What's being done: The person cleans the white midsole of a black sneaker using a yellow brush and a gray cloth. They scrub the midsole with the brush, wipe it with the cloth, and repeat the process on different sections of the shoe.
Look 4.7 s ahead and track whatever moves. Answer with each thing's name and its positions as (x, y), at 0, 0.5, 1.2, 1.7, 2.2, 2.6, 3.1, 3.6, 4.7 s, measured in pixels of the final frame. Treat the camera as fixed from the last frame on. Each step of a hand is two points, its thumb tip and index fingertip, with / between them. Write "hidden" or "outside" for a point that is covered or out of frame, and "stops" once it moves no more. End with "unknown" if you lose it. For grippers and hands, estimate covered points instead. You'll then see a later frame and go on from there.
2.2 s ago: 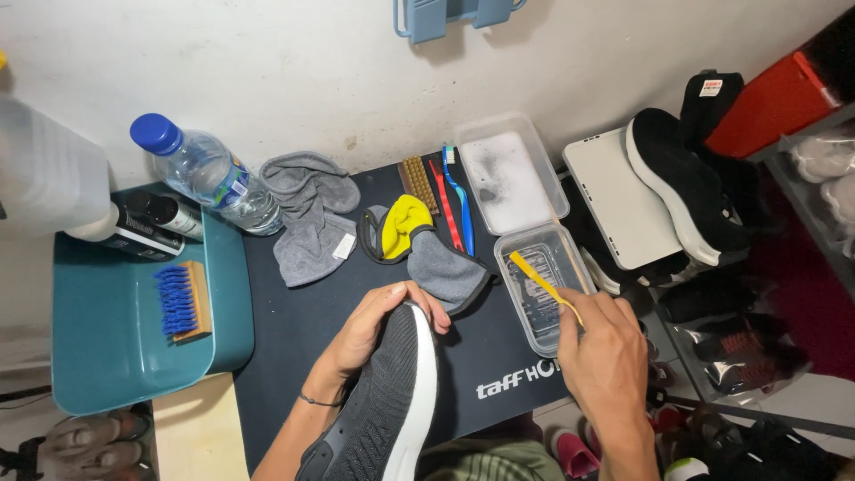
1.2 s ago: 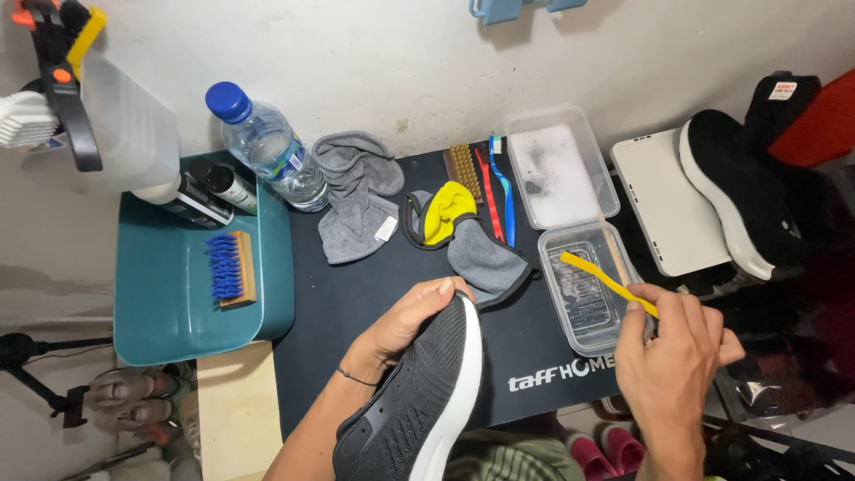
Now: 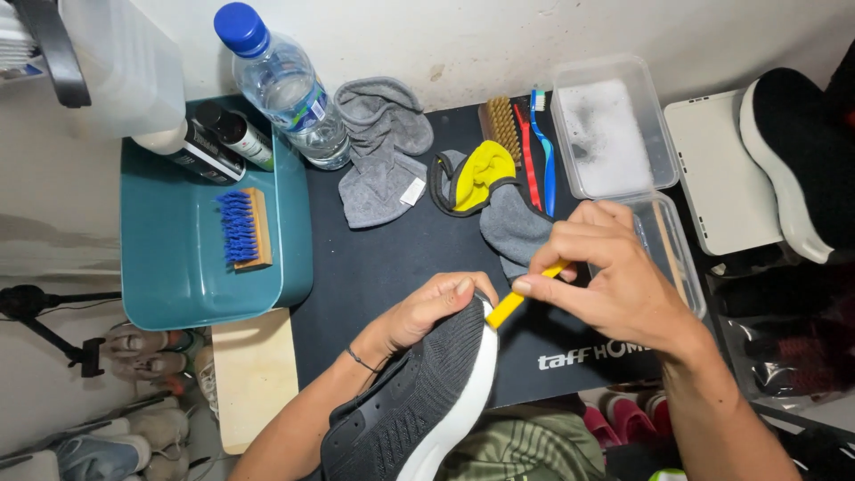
yellow long-handled brush: (541, 278) (546, 277) (537, 286) (541, 275) (533, 296) (533, 301) (566, 236) (551, 239) (543, 201)
left hand: (476, 286)/(495, 313) (472, 280)/(491, 310) (469, 284)/(491, 311) (468, 281)/(492, 307) (468, 283)/(488, 313) (468, 282)/(488, 314) (468, 282)/(486, 315) (457, 264)/(485, 282) (471, 272)/(479, 302)
right hand: (518, 289)/(532, 290) (519, 287)/(533, 291) (508, 299)/(525, 305) (511, 284)/(532, 292) (504, 311)/(521, 316) (506, 315)/(523, 323) (552, 237)/(544, 232) (559, 249)/(555, 233) (514, 235)/(507, 206)

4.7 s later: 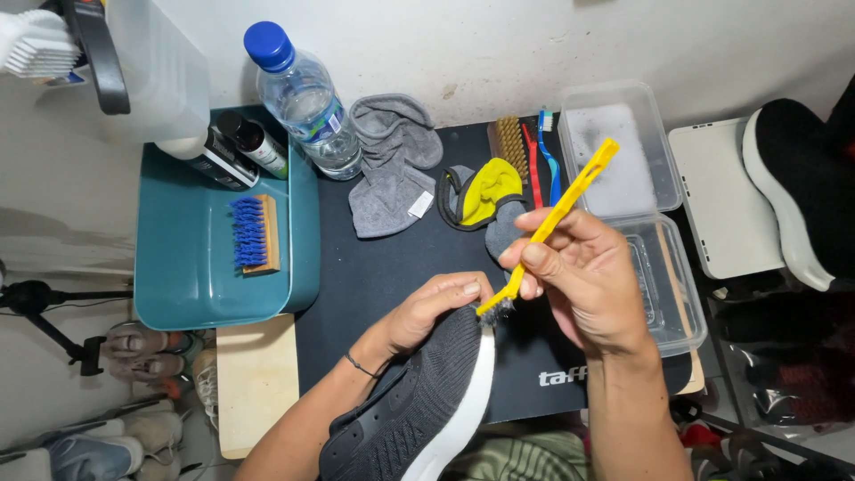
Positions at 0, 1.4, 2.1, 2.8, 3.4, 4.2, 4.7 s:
yellow long-handled brush: (554, 220) (493, 249) (493, 267) (503, 272) (522, 240) (518, 240) (511, 236)
left hand: (480, 286)/(487, 316) (478, 271)/(492, 304) (494, 273)/(500, 314) (490, 267)/(488, 318) (474, 271)/(470, 309) (473, 274)/(475, 312) (471, 275)/(476, 314)
right hand: (525, 252)/(519, 223) (484, 226)/(476, 211) (483, 254)/(475, 237) (495, 259)/(492, 240) (526, 224)/(522, 212) (517, 225)/(516, 212) (505, 219)/(505, 207)

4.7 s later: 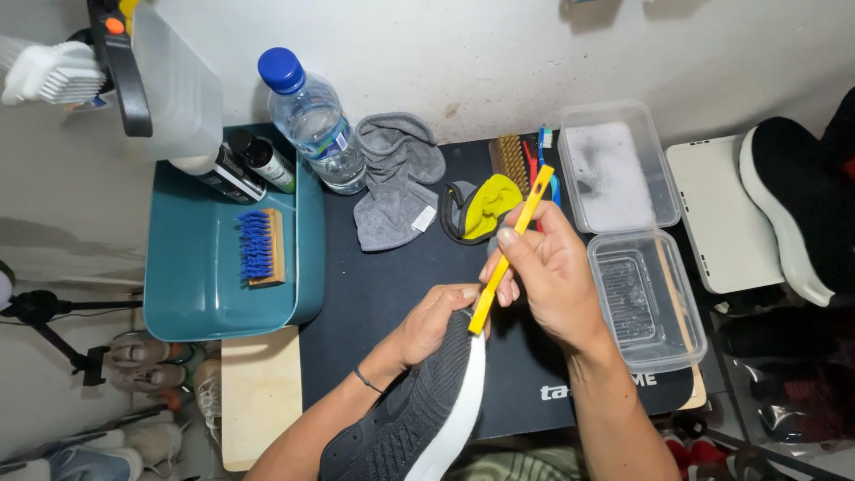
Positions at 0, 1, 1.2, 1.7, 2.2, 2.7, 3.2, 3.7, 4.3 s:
yellow long-handled brush: (512, 250) (528, 261) (513, 275) (502, 279) (492, 294) (500, 270) (500, 281) (501, 291) (510, 283)
left hand: (473, 287)/(478, 326) (474, 285)/(475, 325) (475, 282)/(473, 323) (487, 278)/(489, 328) (482, 288)/(478, 337) (486, 280)/(494, 329) (489, 285)/(493, 334) (489, 288)/(490, 337) (483, 282)/(484, 329)
right hand: (505, 234)/(505, 222) (528, 247)/(527, 234) (510, 261)/(506, 248) (492, 267)/(490, 248) (481, 287)/(473, 265) (491, 263)/(488, 243) (489, 276)/(486, 255) (489, 285)/(490, 264) (507, 272)/(501, 256)

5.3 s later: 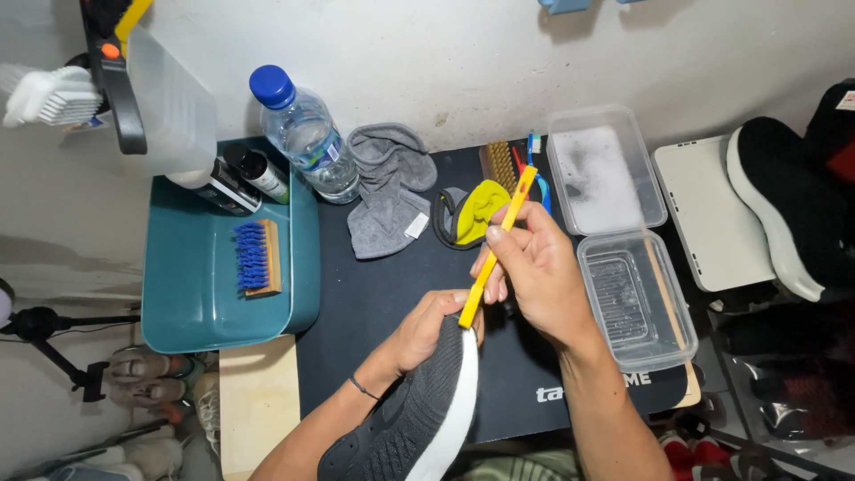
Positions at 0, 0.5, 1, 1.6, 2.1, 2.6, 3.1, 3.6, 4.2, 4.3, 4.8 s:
yellow long-handled brush: (498, 246) (487, 270) (491, 289) (513, 288) (506, 296) (487, 303) (488, 286) (512, 264) (496, 312) (505, 277) (487, 278)
right hand: (494, 230)/(491, 220) (477, 260)/(475, 245) (481, 277)/(475, 259) (512, 275)/(508, 262) (503, 284)/(497, 271) (476, 293)/(471, 276) (476, 279)/(474, 262) (508, 251)/(505, 239) (487, 298)/(478, 283) (503, 261)/(496, 250) (478, 262)/(472, 251)

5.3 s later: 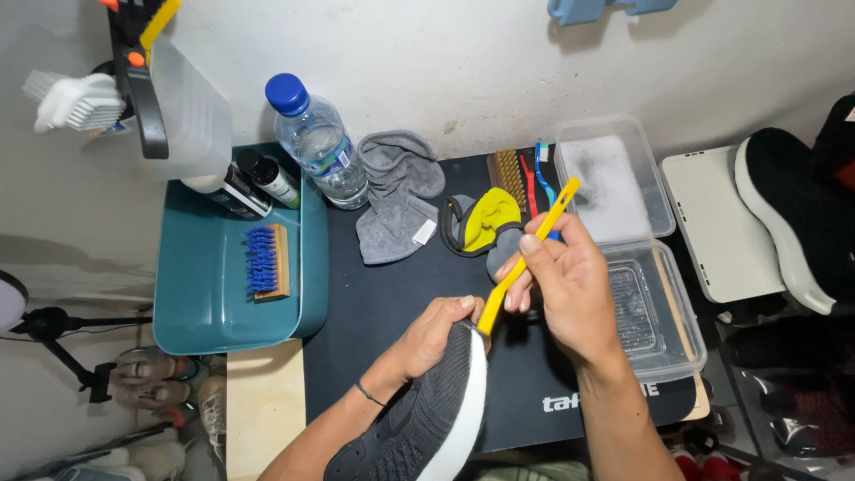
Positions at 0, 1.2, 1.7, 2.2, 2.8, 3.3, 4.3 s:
black knit sneaker with white midsole: (422, 414) (423, 417) (422, 414) (420, 417) (418, 427) stops
yellow long-handled brush: (528, 254) (497, 301) (530, 265) (506, 301) (598, 350) (571, 329) (522, 305)
right hand: (529, 239)/(527, 229) (488, 289)/(486, 272) (530, 247)/(526, 238) (502, 285)/(499, 272) (600, 367)/(571, 351) (578, 347)/(585, 321) (525, 313)/(493, 317)

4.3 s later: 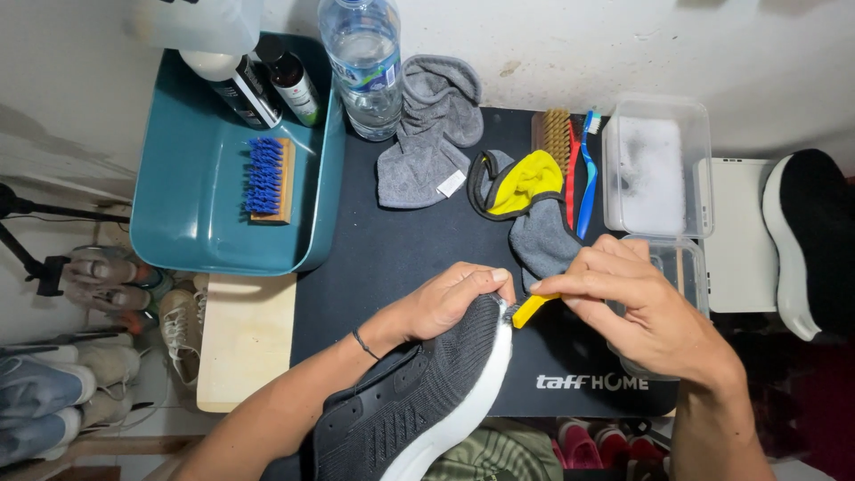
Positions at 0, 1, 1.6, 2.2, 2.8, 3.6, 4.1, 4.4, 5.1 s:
black knit sneaker with white midsole: (421, 397) (422, 394) (420, 392) (421, 390) (422, 388) (419, 391) (422, 388) (421, 386) (441, 371)
yellow long-handled brush: (568, 287) (553, 279) (554, 276) (563, 254) (554, 316) (591, 288) (600, 243) (613, 262) (637, 208)
left hand: (504, 273)/(507, 315) (505, 273)/(501, 313) (502, 272)/(504, 311) (500, 270)/(493, 306) (504, 272)/(504, 319) (498, 270)/(501, 313) (501, 265)/(506, 323) (499, 266)/(502, 315) (498, 257)/(497, 311)
right hand: (569, 296)/(533, 294) (526, 314)/(522, 319) (517, 320)/(525, 322) (525, 287)/(521, 291) (521, 351)/(514, 352) (542, 301)/(543, 295) (547, 255)/(551, 253) (573, 264)/(581, 257) (650, 213)/(639, 211)

